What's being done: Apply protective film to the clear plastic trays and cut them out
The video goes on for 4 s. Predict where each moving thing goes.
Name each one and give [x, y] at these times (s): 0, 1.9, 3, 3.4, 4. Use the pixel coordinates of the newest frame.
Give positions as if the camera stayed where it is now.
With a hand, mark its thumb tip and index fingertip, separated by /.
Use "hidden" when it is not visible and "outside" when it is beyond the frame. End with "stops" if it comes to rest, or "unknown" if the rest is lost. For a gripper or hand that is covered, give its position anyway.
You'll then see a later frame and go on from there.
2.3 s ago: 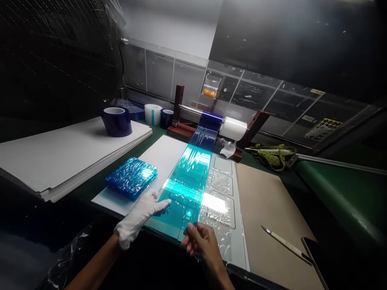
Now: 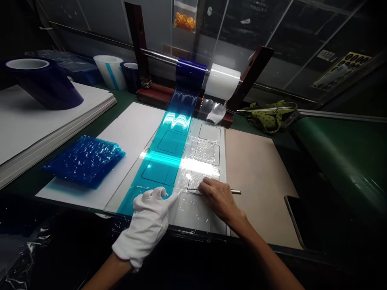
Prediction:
metal craft knife: [215, 192] [234, 227] [208, 156] [235, 165] [242, 200]
clear plastic tray with film: [193, 211] [166, 144] [171, 141] stops
right hand: [204, 188]/[203, 194] [230, 228]/[229, 226] [195, 153]/[194, 157] [222, 160]/[221, 167] [226, 194]/[225, 198]

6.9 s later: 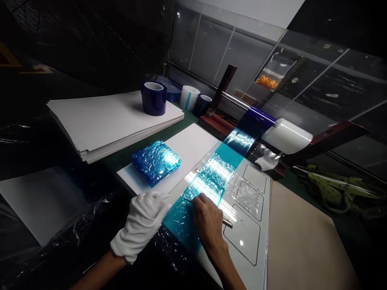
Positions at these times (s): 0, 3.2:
metal craft knife: [212, 213] [257, 234]
right hand: [200, 202]/[195, 210] [244, 218]/[238, 218]

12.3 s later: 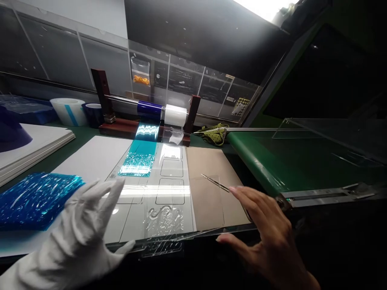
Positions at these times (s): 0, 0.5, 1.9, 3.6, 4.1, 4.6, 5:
metal craft knife: [216, 183] [216, 183] [216, 183] [204, 207] [188, 259] [198, 269] [208, 257]
clear plastic tray: [200, 217] [165, 222] [195, 235] [159, 240] [167, 264] [179, 266] [177, 256]
right hand: [219, 233]/[231, 192] [191, 246]/[195, 175] [195, 240]/[194, 184] [199, 200]/[192, 202] outside/[184, 264] outside/[197, 272] [201, 252]/[201, 256]

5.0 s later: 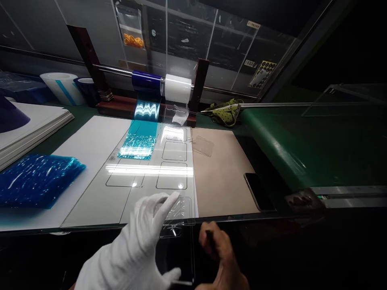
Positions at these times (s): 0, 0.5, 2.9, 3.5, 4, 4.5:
metal craft knife: [210, 240] [231, 190] stops
clear plastic tray: [177, 242] [153, 213] [164, 207] [164, 207] [176, 208] [176, 224]
small clear plastic plate with ring: [203, 146] [203, 146] [200, 141] [212, 148] [172, 195] [176, 211]
left hand: [172, 256]/[176, 193] [118, 205]/[176, 208] [81, 201]/[106, 187] [149, 201]/[124, 171] [180, 220]/[149, 178] [152, 241]/[129, 194]
right hand: [199, 252]/[200, 249] [201, 200]/[211, 174] [192, 133]/[194, 127] [214, 138]/[221, 146] [164, 193]/[176, 207] [169, 200]/[171, 217]

